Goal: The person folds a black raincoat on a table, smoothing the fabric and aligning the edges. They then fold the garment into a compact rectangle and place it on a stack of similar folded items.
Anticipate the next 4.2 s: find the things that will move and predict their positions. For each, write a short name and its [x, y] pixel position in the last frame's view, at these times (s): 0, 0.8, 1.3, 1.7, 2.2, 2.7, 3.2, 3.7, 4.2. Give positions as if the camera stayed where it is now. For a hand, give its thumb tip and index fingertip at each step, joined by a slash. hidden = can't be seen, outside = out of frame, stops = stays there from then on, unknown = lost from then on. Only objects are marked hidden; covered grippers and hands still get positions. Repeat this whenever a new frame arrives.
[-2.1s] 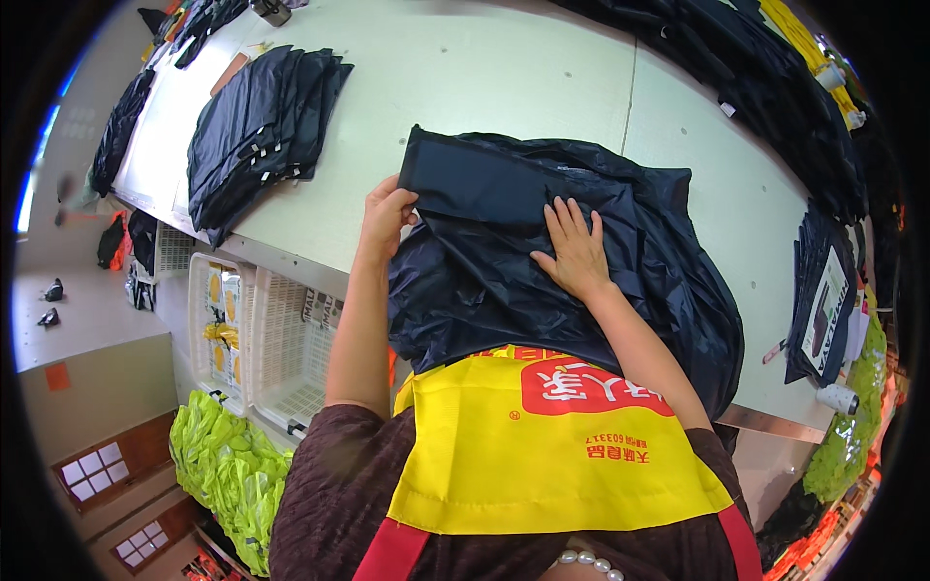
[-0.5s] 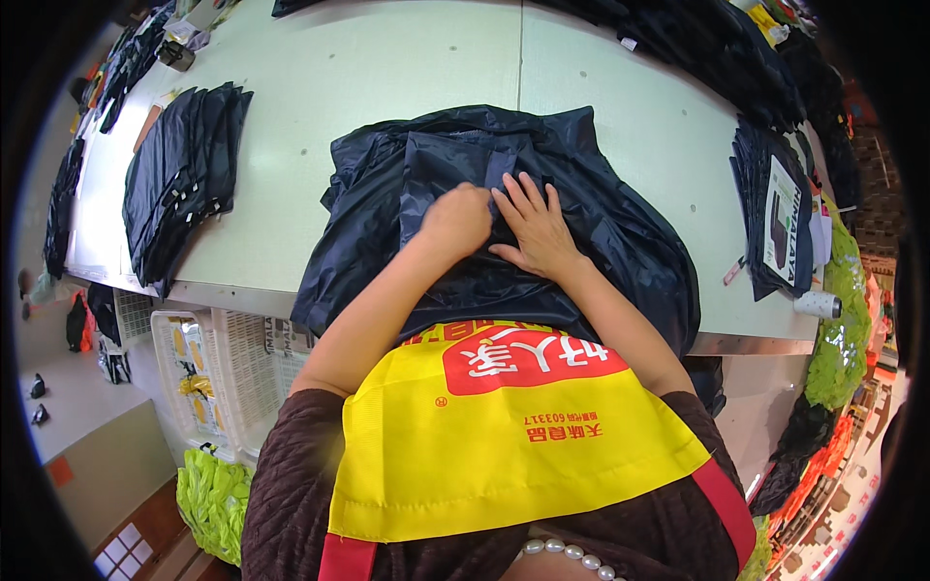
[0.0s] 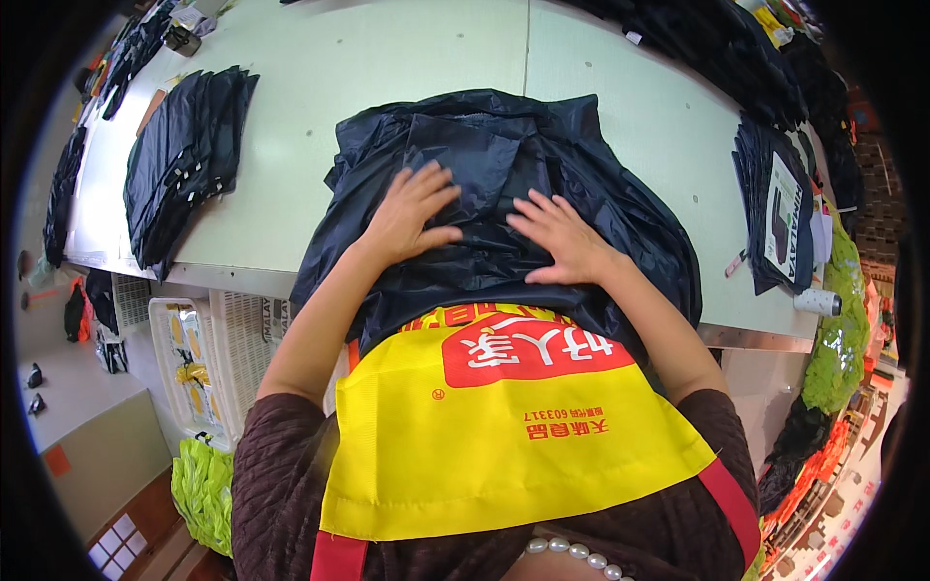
left hand: [455, 245]/[455, 192] [481, 194]/[477, 165] [508, 157]/[509, 136] [504, 144]/[500, 139] [492, 148]/[488, 144] [484, 154]/[475, 133] [436, 186]/[449, 159] [415, 272]/[428, 252] [438, 211]/[427, 204]
right hand: [529, 268]/[516, 221] [507, 259]/[502, 234] [504, 214]/[505, 186] [505, 213]/[505, 185] [509, 160]/[523, 142] [539, 117]/[527, 123] [545, 177]/[540, 149] [556, 229]/[548, 222] [548, 206]/[543, 185]

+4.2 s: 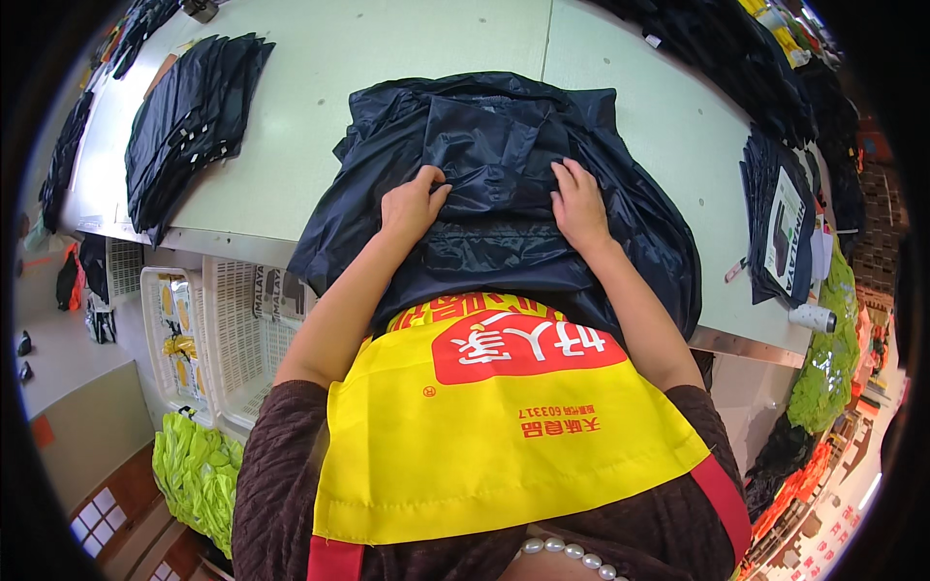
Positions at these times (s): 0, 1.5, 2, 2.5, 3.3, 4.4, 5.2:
dark navy raincoat: [497, 200] [505, 200] [505, 194] [504, 190] [503, 186] [487, 176] [517, 178]
left hand: [446, 188]/[436, 180] [494, 180]/[491, 168] [500, 163]/[497, 151] [500, 150]/[500, 136] [504, 124]/[501, 105] [502, 122]/[500, 107] [498, 86]/[497, 85]
right hand: [557, 193]/[555, 171] [516, 181]/[511, 174] [520, 166]/[518, 158] [531, 154]/[533, 149] [533, 124]/[529, 119] [442, 81]/[443, 76] [546, 93]/[552, 93]

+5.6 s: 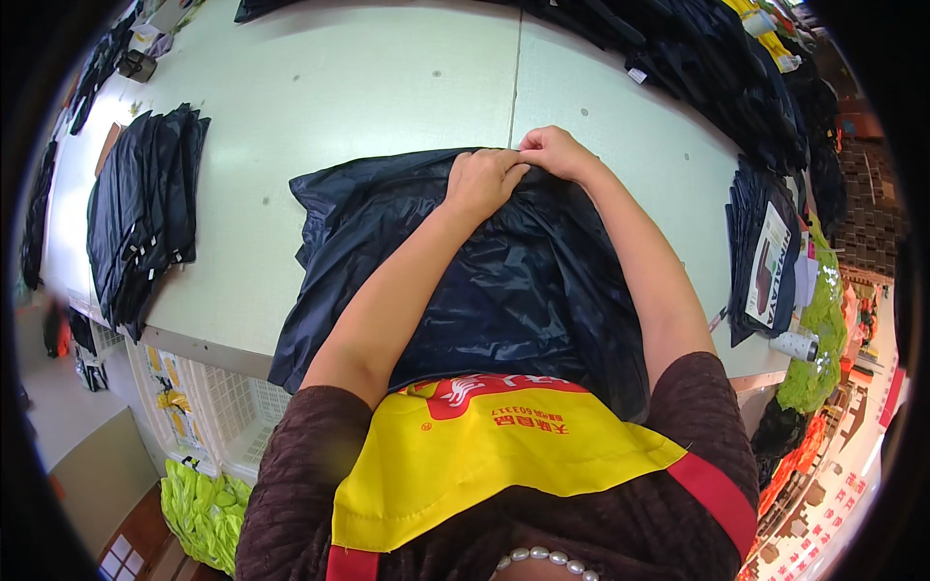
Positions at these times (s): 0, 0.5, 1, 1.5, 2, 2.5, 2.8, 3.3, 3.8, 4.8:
dark navy raincoat: [487, 269] [491, 265] [487, 266] [472, 270] [449, 275] [441, 280] [460, 281] [448, 283] [413, 296] [445, 293]
pink thread snips: [718, 318] [718, 318] [718, 318] [718, 318] [718, 318] [718, 306] [719, 299] [682, 252] [295, 253] [608, 185]
left hand: [524, 169]/[516, 162] [527, 184]/[518, 169] [538, 176]/[526, 171] [382, 178]/[377, 182] [328, 240]/[319, 250] [313, 247]/[310, 249] [307, 253]/[309, 262] [307, 254]/[299, 257] [311, 260]/[303, 262] [296, 248]/[272, 245]
right hand: [519, 160]/[522, 157] [525, 151]/[526, 150] [548, 178]/[550, 171] [561, 163]/[567, 163] [610, 193]/[615, 183] [724, 291]/[731, 306] [714, 298]/[714, 307] [698, 222]/[678, 207] [313, 248]/[335, 233] [584, 185]/[589, 183]

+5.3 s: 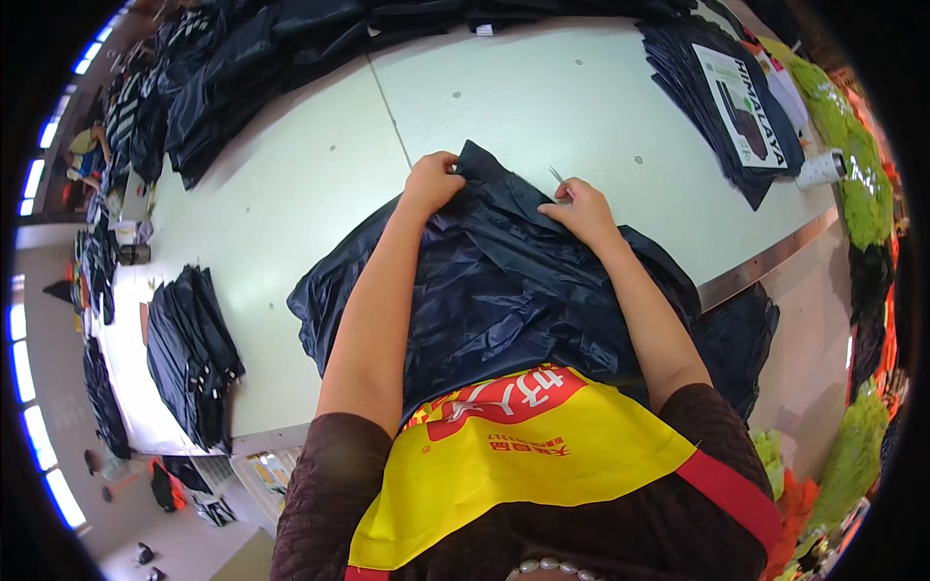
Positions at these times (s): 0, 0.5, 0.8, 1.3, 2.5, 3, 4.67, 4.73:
dark navy raincoat: [487, 283] [467, 299] [460, 310] [447, 354] [294, 316] [367, 315] [334, 390] [343, 363]
pink thread snips: [561, 183] [616, 254] hidden hidden hidden hidden [261, 523] [277, 506]
left hand: [465, 179]/[452, 162] [356, 365]/[303, 351] [380, 414]/[355, 408] [93, 359]/[83, 349] [252, 421]/[245, 427] [347, 442]/[347, 430] [343, 455]/[329, 461] [388, 451]/[373, 455]
right hand: [544, 206]/[564, 199] [593, 292]/[614, 223] [608, 297]/[609, 268] unknown

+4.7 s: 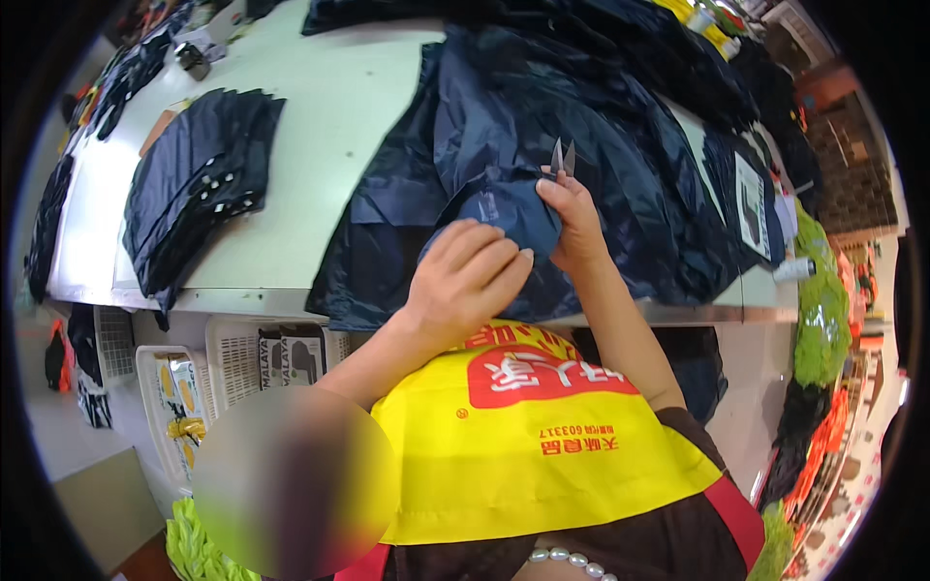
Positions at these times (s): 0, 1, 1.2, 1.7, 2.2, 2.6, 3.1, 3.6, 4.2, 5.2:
dark navy raincoat: [538, 167] [565, 193] [560, 187] [552, 191] stops
pink thread snips: [561, 167] [577, 248] [566, 256] [629, 221] [584, 241] [588, 242] [586, 243] [581, 241] [597, 232] [598, 235]
left hand: [514, 278]/[524, 260] [529, 232]/[537, 242] [536, 227]/[543, 236] [548, 228]/[555, 239] [549, 223]/[557, 234] [549, 219]/[555, 231] [546, 220]/[552, 231] [549, 221]/[557, 233] [550, 225]/[557, 234] [550, 243]/[553, 243]
right hand: [552, 182]/[539, 172] [561, 262]/[563, 237] [567, 250]/[572, 241] [627, 242]/[607, 227] [588, 255]/[584, 221] [596, 256]/[588, 221] [594, 255]/[589, 226] [589, 253]/[585, 225] [598, 246]/[591, 222] [592, 257]/[582, 234]

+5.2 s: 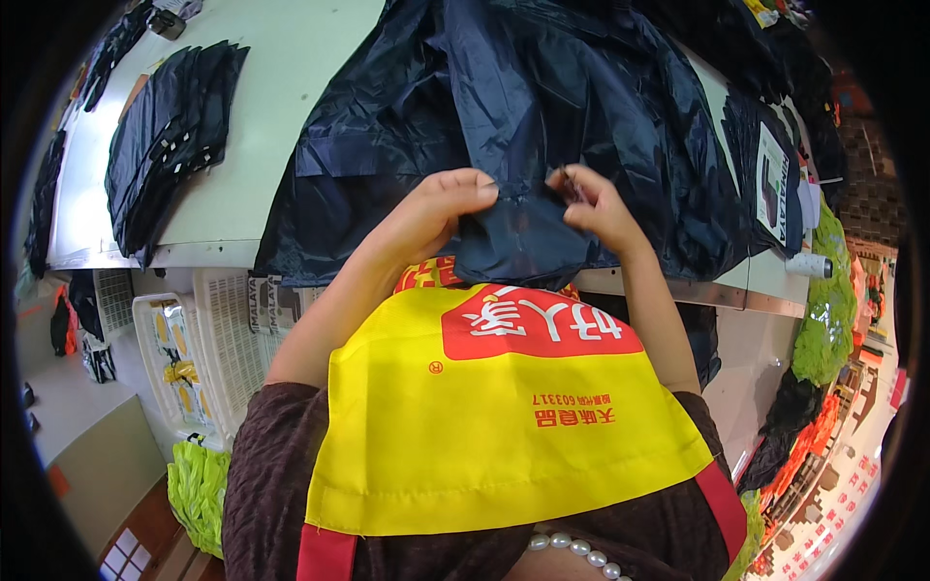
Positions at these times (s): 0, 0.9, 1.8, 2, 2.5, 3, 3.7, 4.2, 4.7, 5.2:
dark navy raincoat: [509, 131] [491, 131] [579, 127] [522, 131] [615, 153] [620, 144] [546, 123] [537, 132] [541, 137] [540, 140]
pink thread snips: [570, 187] [568, 187] [405, 237] [622, 214] [732, 246] [705, 237] [593, 217] [632, 225] [571, 250] [613, 235]
left hand: [493, 195]/[501, 195] [453, 270]/[454, 198] [271, 160]/[286, 154] [145, 197]/[135, 197] [664, 226]/[676, 196] [579, 127]/[598, 126] [523, 159]/[547, 124] [534, 203]/[550, 209] [556, 210]/[564, 228] [555, 202]/[565, 223]
right hand: [557, 214]/[550, 185] [527, 191]/[540, 191] [413, 244]/[411, 225] [617, 211]/[625, 198] [716, 241]/[714, 240] [674, 231]/[678, 201] [564, 241]/[567, 221] [594, 229]/[604, 196] [571, 246]/[584, 234] [613, 251]/[622, 224]

